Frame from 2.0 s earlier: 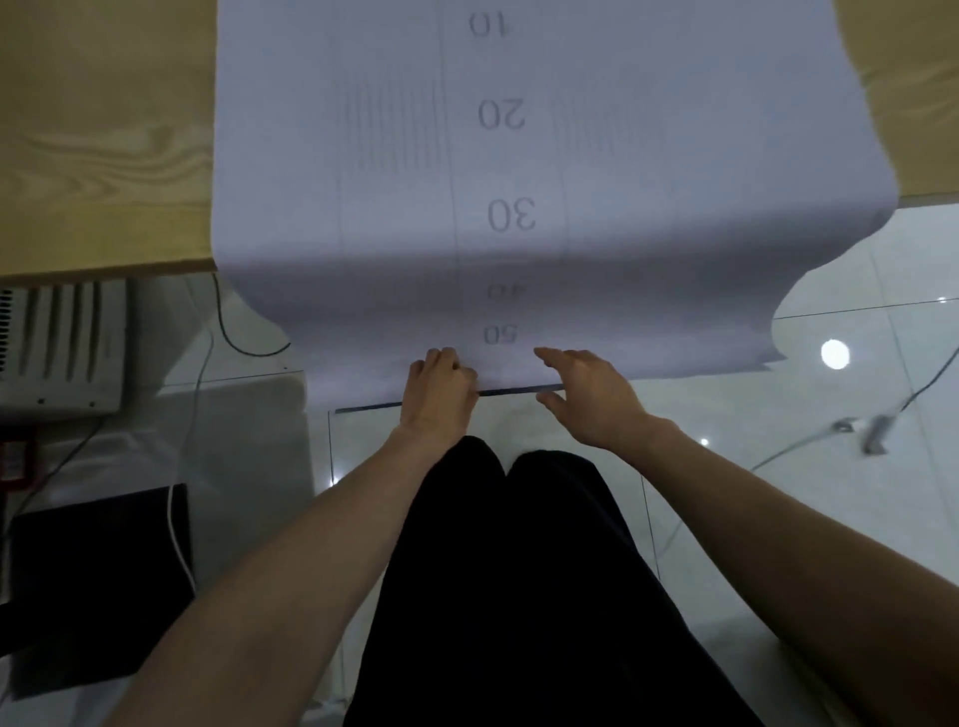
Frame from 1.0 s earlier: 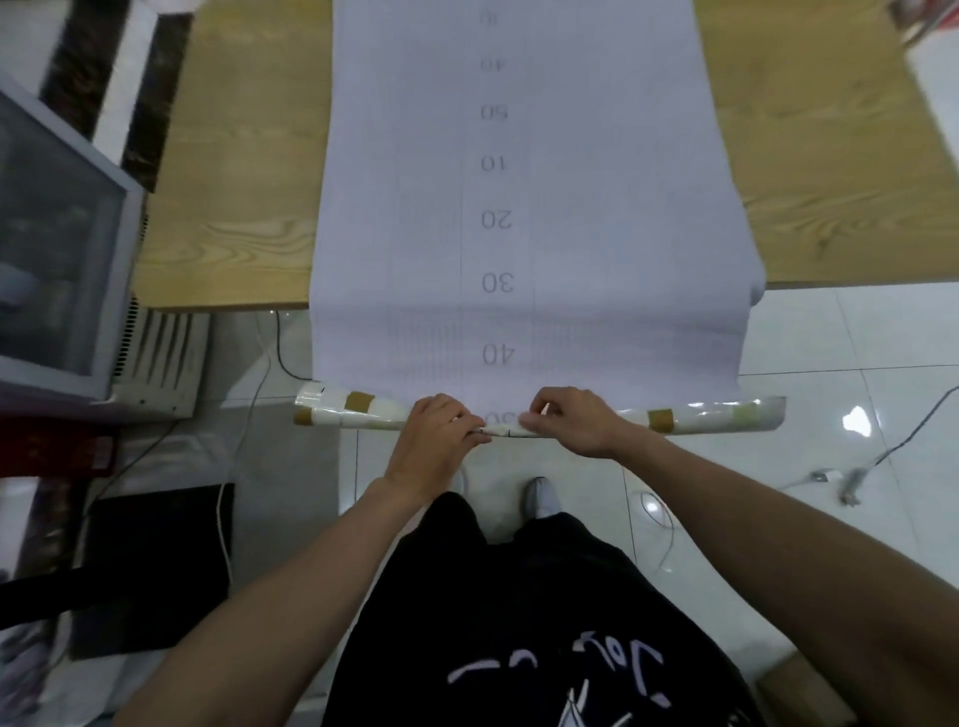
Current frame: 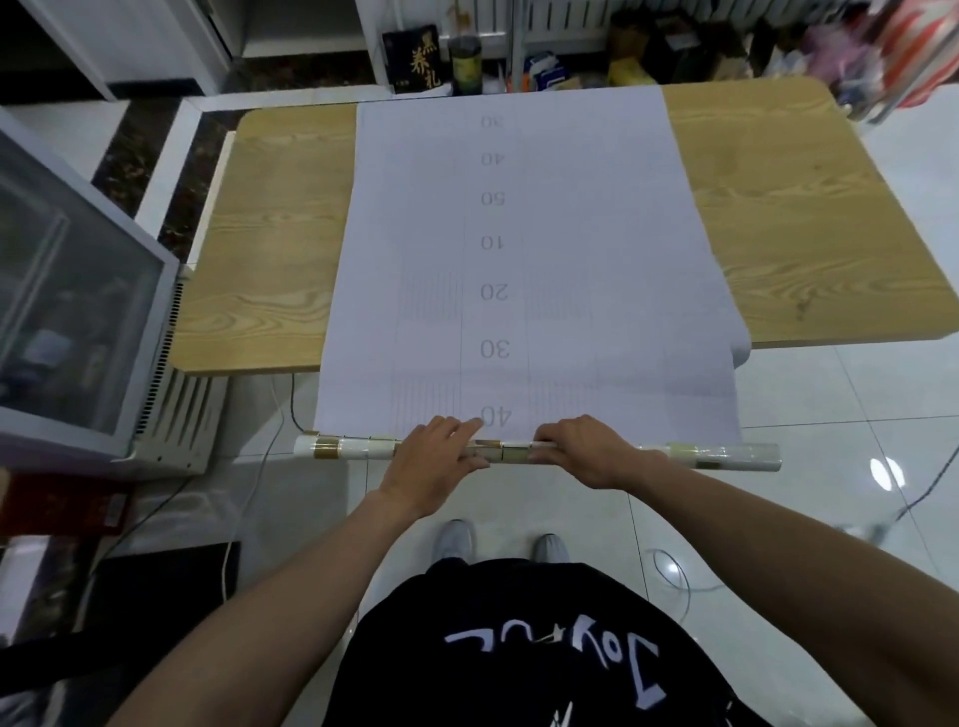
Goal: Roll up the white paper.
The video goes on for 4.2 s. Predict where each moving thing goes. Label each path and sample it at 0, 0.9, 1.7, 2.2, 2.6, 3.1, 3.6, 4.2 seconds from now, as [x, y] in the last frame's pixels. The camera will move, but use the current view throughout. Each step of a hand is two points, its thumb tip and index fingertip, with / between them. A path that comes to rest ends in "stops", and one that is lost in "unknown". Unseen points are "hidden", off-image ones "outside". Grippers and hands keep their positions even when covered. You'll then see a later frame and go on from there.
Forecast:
left hand: [485, 458]/[480, 422] [486, 455]/[475, 429] [483, 455]/[480, 427] [484, 447]/[476, 423] [476, 438]/[475, 412] [481, 435]/[477, 413] [477, 429]/[479, 407] [481, 431]/[481, 396]
right hand: [528, 449]/[542, 449] [539, 458]/[539, 425] [551, 442]/[553, 430] [550, 436]/[556, 426] [549, 437]/[550, 423] [553, 432]/[549, 412] [555, 437]/[554, 409] [556, 431]/[556, 401]

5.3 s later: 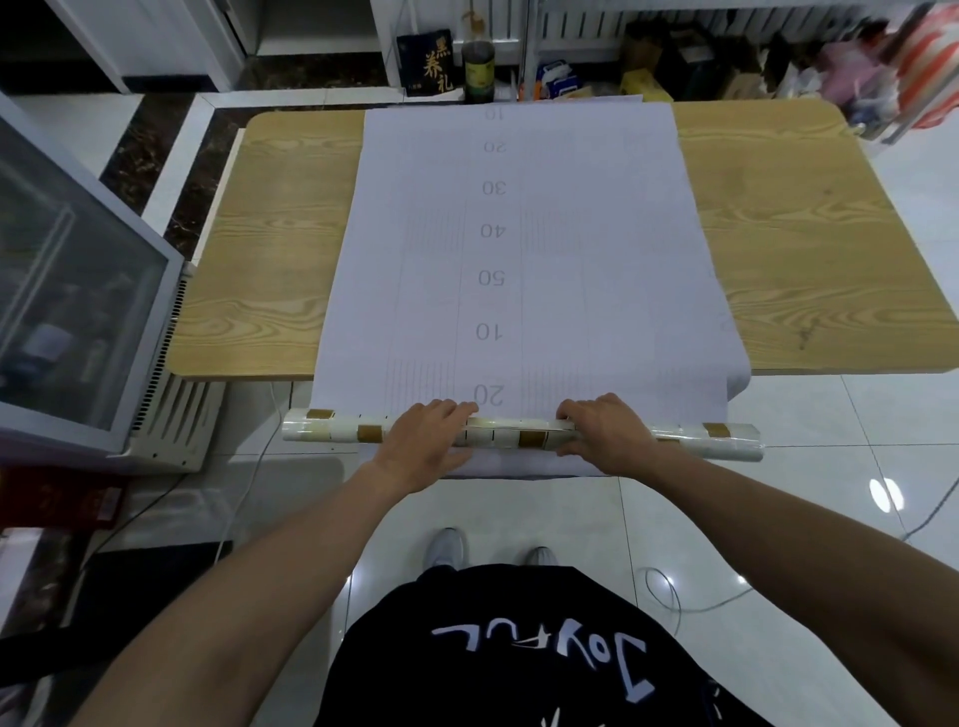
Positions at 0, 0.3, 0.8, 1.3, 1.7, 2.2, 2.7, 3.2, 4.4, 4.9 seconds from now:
white paper sheet with brown tile pattern: [523, 295] [523, 294] [524, 290] [523, 283] [526, 278] [525, 268] [525, 256] [527, 247] [533, 247] [533, 237]
left hand: [470, 451]/[471, 409] [459, 454]/[470, 414] [463, 434]/[466, 409] [466, 432]/[464, 394] [469, 417]/[467, 391] [467, 406]/[464, 380] [461, 392]/[459, 364] [457, 381]/[450, 362] [461, 361]/[454, 335] [466, 346]/[445, 335]
right hand: [554, 444]/[561, 416] [554, 450]/[555, 410] [549, 437]/[553, 406] [555, 419]/[552, 388] [557, 421]/[555, 389] [556, 415]/[555, 378] [556, 402]/[557, 363] [555, 396]/[564, 352] [558, 370]/[574, 341] [561, 358]/[586, 349]

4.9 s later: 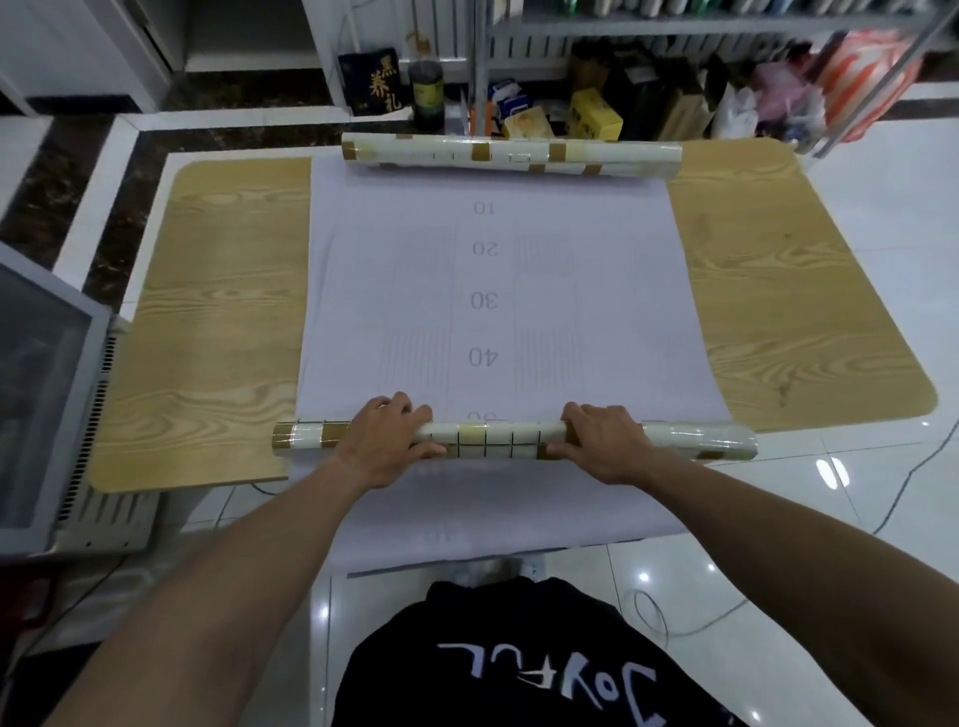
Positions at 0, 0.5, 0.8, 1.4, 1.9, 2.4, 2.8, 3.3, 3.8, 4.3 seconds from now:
white paper sheet with brown tile pattern: [509, 312] [511, 312] [515, 312] [514, 314] [516, 320] [513, 324] [514, 332] [517, 340] [520, 346] [521, 360]
left hand: [446, 440]/[420, 418] [446, 426]/[418, 413] [443, 414]/[428, 408] [458, 435]/[438, 396] [461, 441]/[443, 399] [460, 431]/[443, 388] [459, 417]/[442, 394] [457, 412]/[450, 381] [456, 411]/[448, 380] [464, 414]/[453, 380]
right hand: [548, 440]/[573, 427] [550, 426]/[562, 407] [545, 445]/[558, 404] [547, 425]/[564, 403] [550, 428]/[565, 402] [556, 419]/[568, 395] stops

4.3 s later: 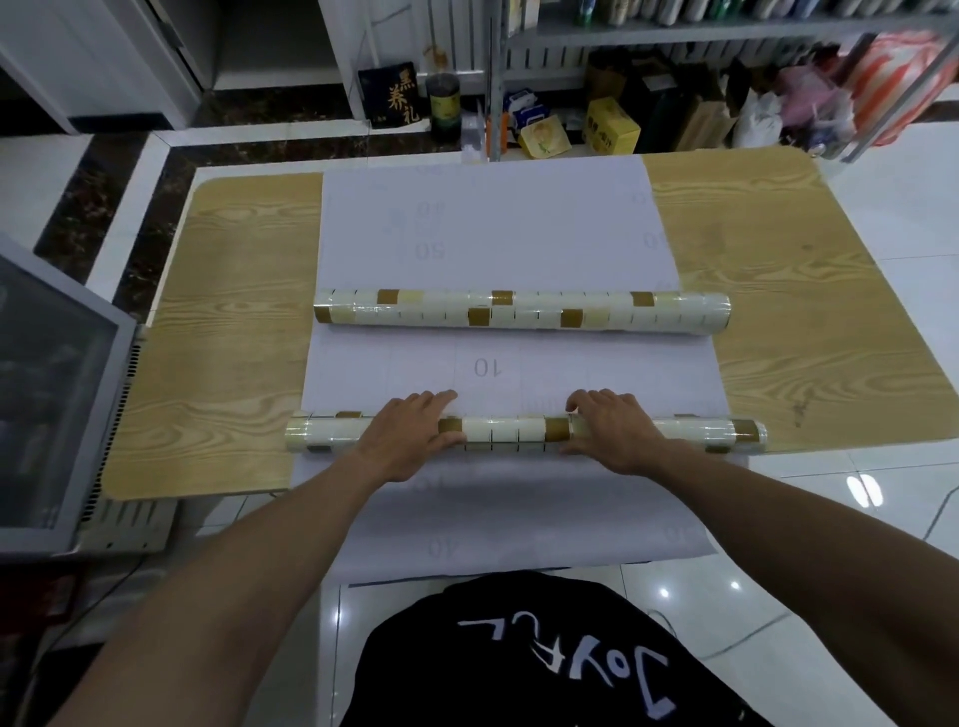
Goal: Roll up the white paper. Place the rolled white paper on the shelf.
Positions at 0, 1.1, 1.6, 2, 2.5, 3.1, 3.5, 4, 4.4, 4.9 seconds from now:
white paper sheet with brown tile pattern: [521, 376] [522, 405] [518, 412] [517, 418] [515, 429] [513, 428] [513, 429] [512, 431] [509, 436] [529, 445]
left hand: [461, 431]/[452, 396] [461, 444]/[449, 411] [465, 454]/[445, 416] [462, 444]/[448, 413] [465, 462]/[446, 421] [461, 448]/[443, 419] [461, 447]/[445, 413] [453, 428]/[449, 399] [467, 438]/[462, 407] [494, 441]/[490, 410]
right hand: [555, 445]/[569, 407] [561, 435]/[573, 411] [566, 436]/[576, 407] [563, 445]/[579, 414] [567, 449]/[587, 424] [565, 449]/[575, 411] [564, 442]/[572, 420] [553, 437]/[555, 406] [537, 436]/[539, 407] [561, 450]/[568, 420]

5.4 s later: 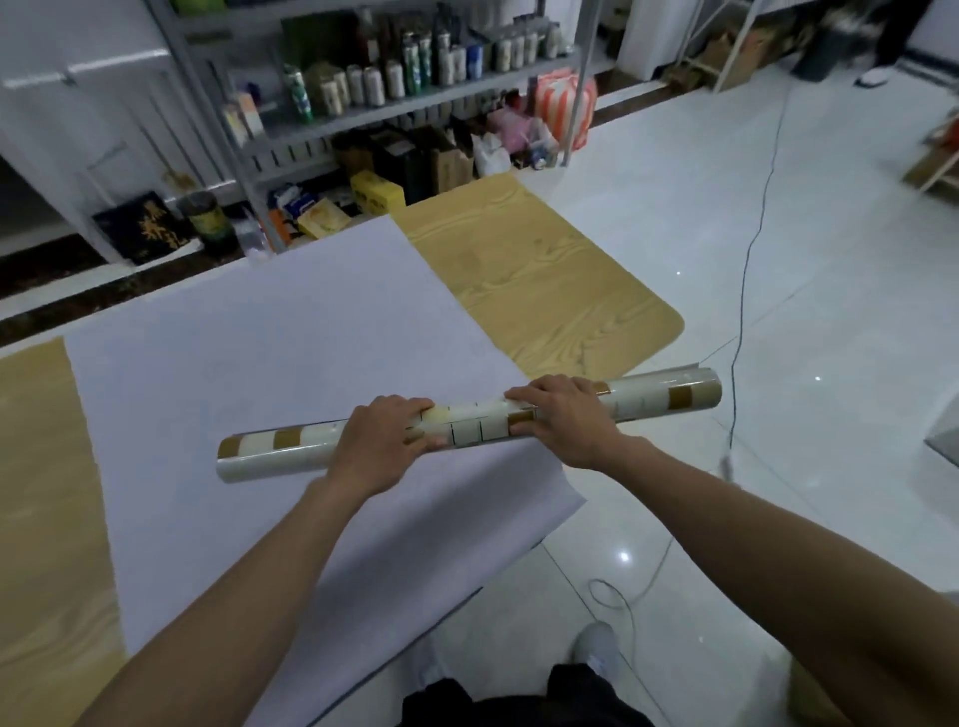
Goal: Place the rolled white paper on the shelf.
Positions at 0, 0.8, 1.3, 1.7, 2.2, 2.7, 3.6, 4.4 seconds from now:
white paper sheet with brown tile pattern: [474, 424] [709, 277] [713, 168] [707, 120] [700, 48] outside outside outside
left hand: [442, 432]/[430, 401] [693, 281]/[677, 247] [696, 165]/[685, 139] [697, 114]/[682, 94] [695, 44]/[674, 30] outside outside outside
right hand: [513, 423]/[509, 393] [760, 275]/[753, 253] [754, 158]/[749, 148] [741, 110]/[735, 100] [724, 37]/[715, 28] outside outside outside

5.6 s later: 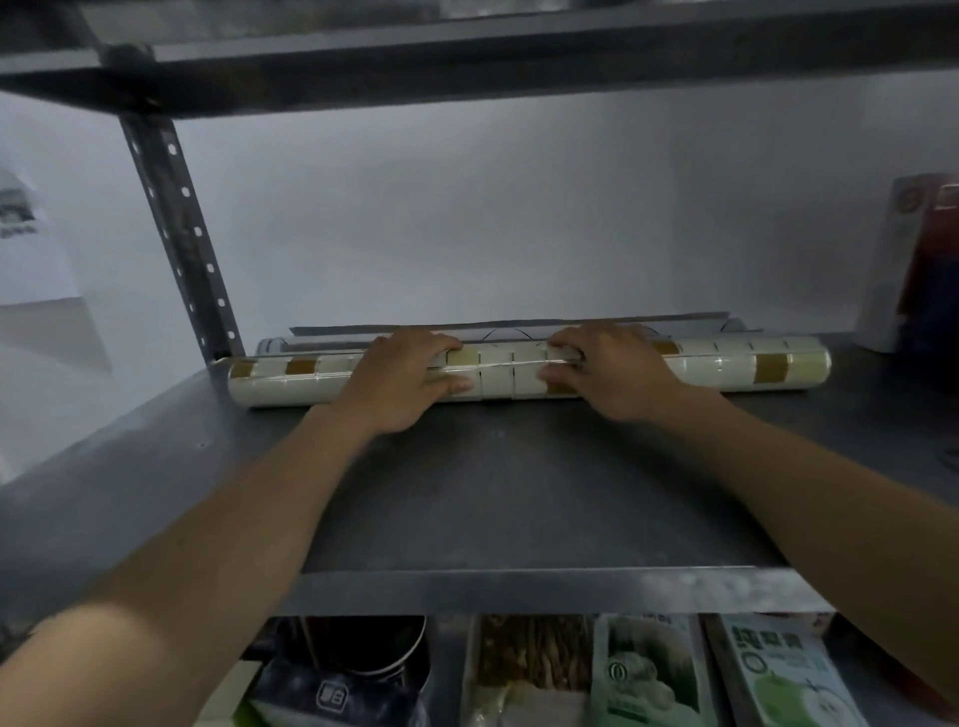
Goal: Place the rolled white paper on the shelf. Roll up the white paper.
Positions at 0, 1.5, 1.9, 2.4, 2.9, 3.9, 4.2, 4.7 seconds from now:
white paper sheet with brown tile pattern: [527, 370] [539, 395] [539, 395] hidden hidden hidden hidden hidden
left hand: [470, 380]/[460, 344] [418, 490]/[393, 401] outside unknown
right hand: [543, 367]/[550, 341] [475, 503]/[486, 412] outside unknown

